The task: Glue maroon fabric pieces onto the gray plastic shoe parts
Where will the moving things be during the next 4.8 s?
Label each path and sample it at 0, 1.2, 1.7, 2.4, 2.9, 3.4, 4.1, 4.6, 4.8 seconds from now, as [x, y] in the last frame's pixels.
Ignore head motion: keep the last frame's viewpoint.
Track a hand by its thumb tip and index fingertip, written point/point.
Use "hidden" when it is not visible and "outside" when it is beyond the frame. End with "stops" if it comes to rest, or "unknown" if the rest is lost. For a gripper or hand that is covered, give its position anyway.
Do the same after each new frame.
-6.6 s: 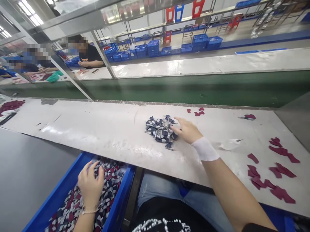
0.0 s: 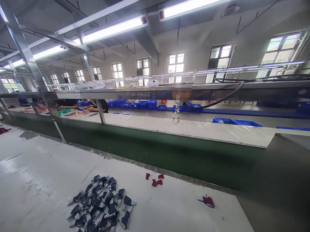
gray and navy plastic shoe part: hidden hidden hidden hidden hidden [123, 211] outside outside outside

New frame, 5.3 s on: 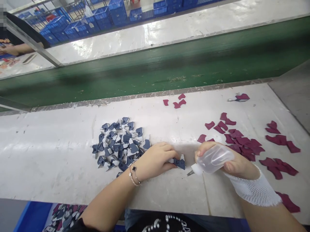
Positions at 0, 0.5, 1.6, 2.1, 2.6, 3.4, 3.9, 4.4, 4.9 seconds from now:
translucent glue bottle: [213, 160] [226, 163] [213, 160] [210, 159] [211, 158] [209, 162] [208, 159] [213, 162] [217, 158]
gray and navy plastic shoe part: [179, 162] [177, 155] [179, 161] [179, 160] [179, 160] [178, 156] [178, 160] [177, 156] [177, 157]
left hand: [179, 167]/[180, 161] [178, 161]/[179, 157] [188, 176]/[183, 158] [188, 175]/[184, 159] [187, 174]/[183, 159] [186, 169]/[181, 154] [186, 172]/[182, 158] [183, 167]/[180, 154] [181, 168]/[180, 155]
right hand: [227, 169]/[199, 156] [224, 182]/[207, 159] [192, 167]/[200, 157] [190, 166]/[199, 158] [189, 167]/[198, 158] [188, 169]/[198, 161] [188, 166]/[199, 159] [190, 167]/[198, 161] [193, 161]/[204, 159]

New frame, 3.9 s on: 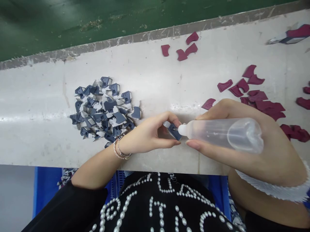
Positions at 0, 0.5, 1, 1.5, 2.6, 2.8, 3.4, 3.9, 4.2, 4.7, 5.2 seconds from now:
translucent glue bottle: [223, 134] [231, 138] [238, 132] [234, 133] [265, 116] [200, 110] [176, 102] stops
gray and navy plastic shoe part: [173, 131] [173, 127] [173, 127] [173, 129] [154, 123] [155, 139] [187, 151] [180, 136] [179, 132] stops
maroon fabric piece: hidden hidden hidden hidden hidden hidden hidden [225, 111] [215, 132] [185, 145] [183, 133]
left hand: [183, 145]/[179, 128] [179, 139]/[177, 124] [176, 139]/[176, 125] [175, 141]/[180, 125] [157, 136]/[157, 119] [158, 159]/[155, 132] [192, 167]/[189, 150] [190, 150]/[181, 135] [187, 143]/[177, 132] [184, 140]/[176, 127] [187, 144]/[180, 129]
right hand: [187, 142]/[207, 132] [191, 144]/[203, 135] [196, 135]/[213, 132] [192, 137]/[210, 131] [252, 119]/[228, 106] [192, 119]/[189, 96] [211, 107]/[214, 98] [222, 113]/[224, 107] [216, 136]/[217, 133] [190, 142]/[189, 143] [187, 133]/[192, 136]

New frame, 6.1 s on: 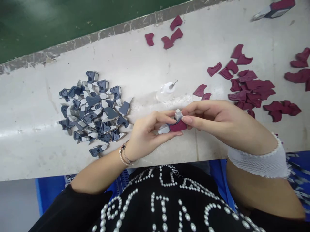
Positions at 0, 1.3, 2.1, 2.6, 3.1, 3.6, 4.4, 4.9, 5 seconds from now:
gray and navy plastic shoe part: [175, 124] [172, 123] [180, 119] [182, 122] [183, 123] [182, 126] [177, 124] [172, 131] [174, 134]
maroon fabric piece: [178, 126] [173, 125] [182, 122] [182, 127] [184, 128] [181, 129] [177, 130] [175, 126] [177, 129]
left hand: [180, 139]/[176, 124] [180, 138]/[170, 123] [176, 131]/[179, 118] [176, 133]/[175, 127] [178, 137]/[179, 124] [175, 136]/[179, 129] [182, 142]/[175, 129] [178, 137]/[172, 137] [179, 137]/[175, 139]
right hand: [180, 121]/[179, 122] [177, 120]/[178, 128] [183, 121]/[180, 117] [184, 125]/[182, 127] [185, 127]/[179, 123] [181, 132]/[177, 129] [177, 128]/[176, 128] [175, 123]/[181, 132] [178, 127]/[187, 137]

